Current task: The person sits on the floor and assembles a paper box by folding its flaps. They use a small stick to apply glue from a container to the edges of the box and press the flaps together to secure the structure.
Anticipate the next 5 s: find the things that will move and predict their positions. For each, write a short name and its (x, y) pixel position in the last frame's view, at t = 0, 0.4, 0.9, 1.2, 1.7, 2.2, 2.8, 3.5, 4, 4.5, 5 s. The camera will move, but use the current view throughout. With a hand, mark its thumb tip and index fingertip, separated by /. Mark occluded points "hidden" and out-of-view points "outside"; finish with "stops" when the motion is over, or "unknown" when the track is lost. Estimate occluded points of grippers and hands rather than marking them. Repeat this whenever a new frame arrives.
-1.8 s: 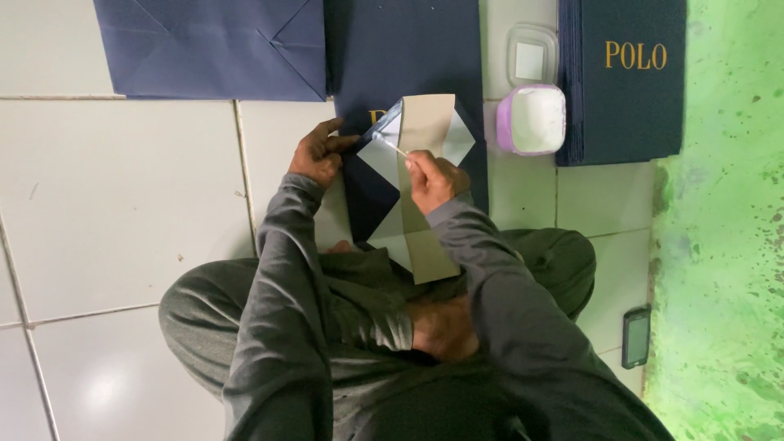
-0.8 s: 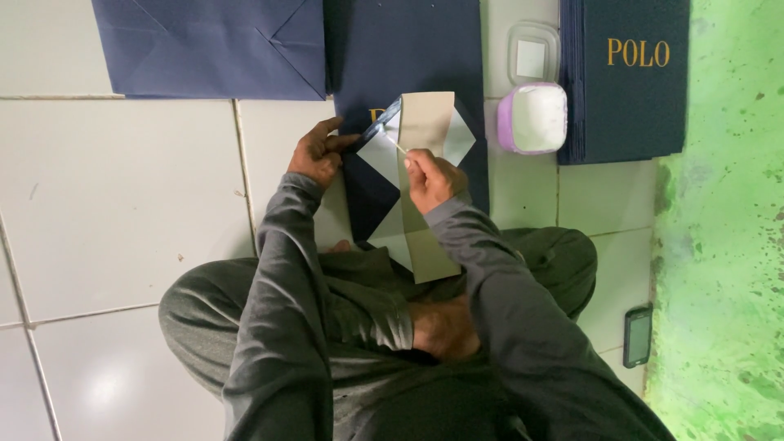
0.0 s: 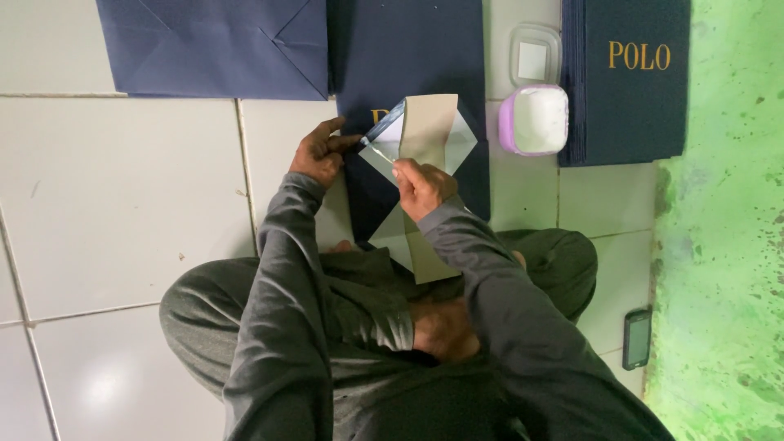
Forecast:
small glue brush stick: (383, 154) (412, 131) (420, 119) (413, 133) (387, 148) (382, 146) (372, 155) (369, 156) (389, 145) (374, 158) (370, 160)
left hand: (330, 162)/(342, 117) (332, 164)/(343, 117) (331, 164)/(342, 119) (331, 166)/(342, 120) (329, 169)/(324, 160) (359, 185)/(343, 190) (360, 183)/(346, 191) (363, 183)/(347, 193) stops
right hand: (401, 170)/(394, 163) (422, 146)/(420, 143) (433, 137)/(431, 135) (422, 151)/(420, 148) (400, 166)/(398, 161) (395, 161)/(394, 157) (390, 170)/(384, 165) (385, 170)/(381, 166) (405, 160)/(402, 156) (392, 174)/(384, 171) (389, 174)/(378, 173)

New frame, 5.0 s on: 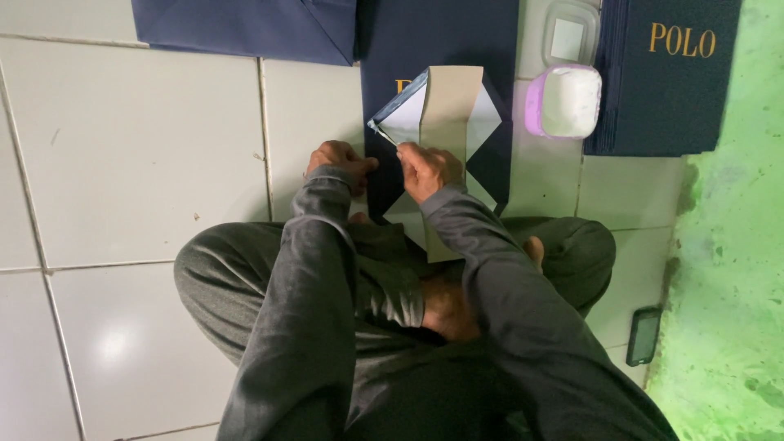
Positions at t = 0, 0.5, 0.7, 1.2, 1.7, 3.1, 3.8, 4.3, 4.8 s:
small glue brush stick: (387, 137) (417, 120) (419, 119) (424, 113) (393, 137) (460, 117) (457, 106) (443, 108) (435, 109)
navy paper bag with open flaps and cardboard base: (437, 135) (437, 135) (437, 135) (437, 135) (437, 135) (437, 135) (432, 121) stops
left hand: (379, 164)/(365, 173) (376, 165)/(364, 173) (376, 165)/(363, 175) (375, 164)/(365, 175) (375, 165)/(366, 173) (359, 32)/(380, 50) (383, 55)/(408, 73) (382, 57)/(408, 75) (382, 63)/(405, 78)
right hand: (406, 154)/(395, 151) (432, 140)/(426, 133) (432, 139)/(428, 133) (435, 134)/(432, 127) (411, 153)/(402, 151) (466, 138)/(469, 129) (456, 125)/(462, 120) (441, 130)/(448, 124) (433, 134)/(438, 124)

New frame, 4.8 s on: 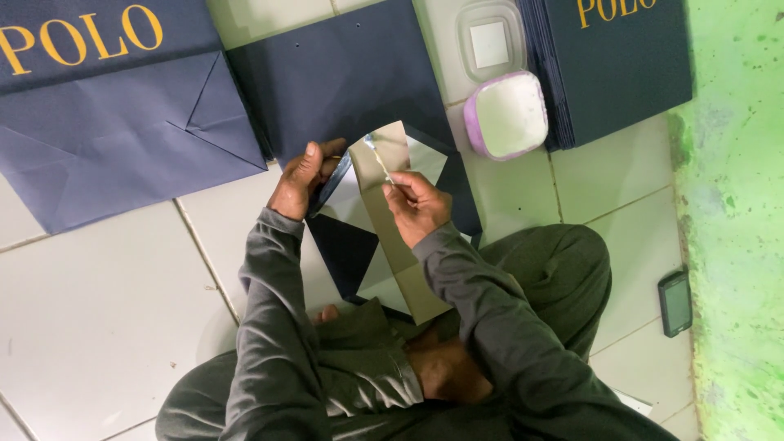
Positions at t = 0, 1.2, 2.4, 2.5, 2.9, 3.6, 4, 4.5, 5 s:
small glue brush stick: (381, 164) (368, 168) (370, 177) (369, 179) (365, 175) (364, 173) (376, 163) (357, 174) (379, 160)
right hand: (387, 189)/(388, 178) (378, 185)/(374, 178) (378, 197)/(379, 193) (378, 200)/(377, 195) (378, 195)/(375, 191) (375, 194)/(371, 190) (382, 187)/(381, 184) (370, 192)/(366, 189) (386, 183)/(385, 180)

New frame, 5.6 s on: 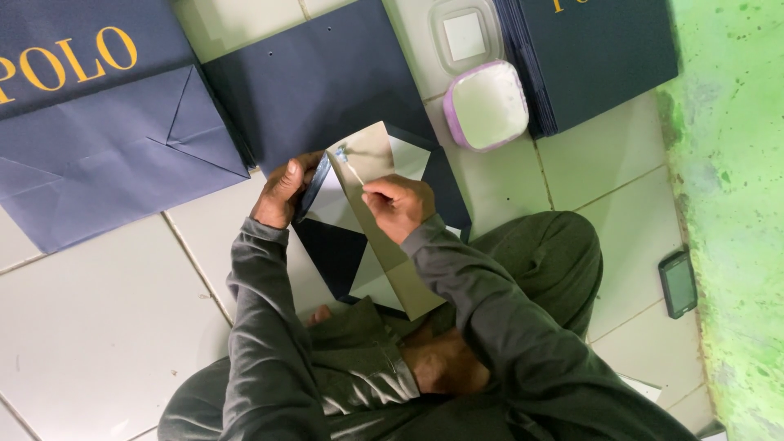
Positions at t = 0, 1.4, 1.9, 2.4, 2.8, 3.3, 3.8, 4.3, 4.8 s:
small glue brush stick: (354, 173) (372, 155) (382, 150) (384, 147) (388, 156) (384, 154) (377, 155) (364, 164) (384, 147)
right hand: (368, 191)/(362, 188) (381, 181)/(376, 175) (389, 173)/(387, 166) (389, 170)/(389, 164) (393, 175)/(394, 168) (392, 172)/(394, 162) (387, 173)/(388, 167) (375, 181)/(376, 173) (391, 168)/(391, 163)

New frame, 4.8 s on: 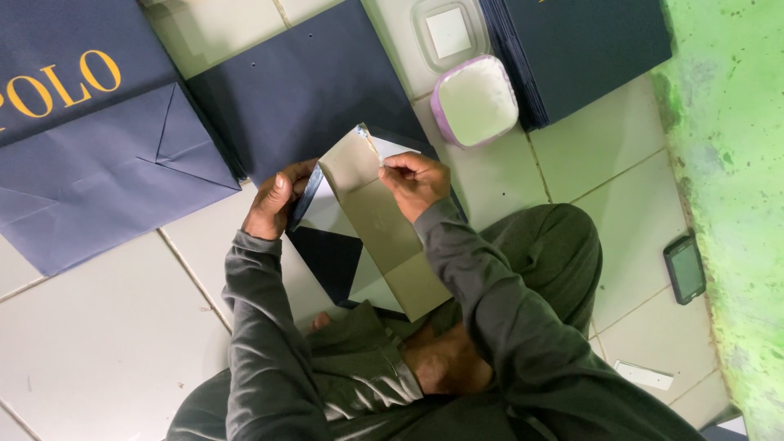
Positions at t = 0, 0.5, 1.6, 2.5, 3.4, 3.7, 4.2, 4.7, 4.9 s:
small glue brush stick: (374, 148) (339, 175) (438, 150) (462, 111) (455, 117) (458, 115) (478, 117) (450, 136) (467, 126)
left hand: (285, 173)/(322, 162) (284, 171)/(322, 158) (236, 207)/(241, 158) (193, 296)/(168, 344) (201, 315)/(182, 352) (202, 317)/(183, 352) (206, 309)/(188, 341) (203, 301)/(179, 338) (203, 301)/(179, 338)
right hand: (382, 169)/(381, 164) (357, 191)/(354, 186) (447, 175)/(453, 167) (481, 117)/(475, 116) (474, 125)/(467, 127) (478, 123)/(472, 123) (494, 130)/(493, 122) (470, 140)/(467, 135) (487, 139)/(486, 132)

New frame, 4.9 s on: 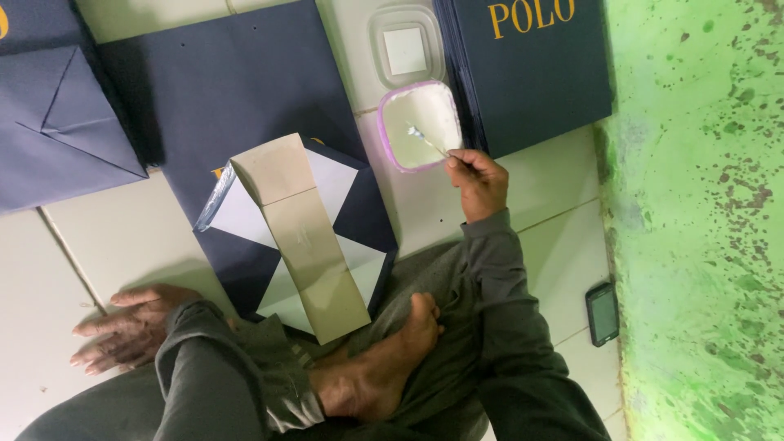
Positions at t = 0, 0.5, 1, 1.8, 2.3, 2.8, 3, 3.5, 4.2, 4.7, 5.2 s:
small glue brush stick: (431, 145) (431, 150) (382, 169) (352, 167) (350, 170) (338, 163) (345, 167) (366, 175) (373, 191) (368, 183) (364, 178)
navy paper bag with open flaps and cardboard base: (279, 189) (279, 189) (279, 189) (279, 189) (279, 189) (279, 189) (279, 189) (279, 189) (314, 225) (315, 220) (315, 218)
left hand: (113, 287)/(77, 326) (111, 296)/(73, 336) (113, 301)/(75, 340) (112, 309)/(76, 346) (107, 312)/(71, 348) (112, 312)/(76, 348) (116, 313)/(77, 351) (128, 280)/(102, 284) (247, 139)/(302, 181) (267, 143)/(309, 181) (280, 146)/(308, 181)
right hand: (448, 160)/(448, 153) (448, 169)/(448, 158) (395, 195)/(386, 184) (372, 185)/(374, 177) (373, 185)/(372, 179) (364, 177)/(360, 173) (373, 182)/(368, 176) (399, 194)/(393, 188) (399, 203)/(391, 201) (395, 195)/(385, 191) (390, 190)/(381, 185)

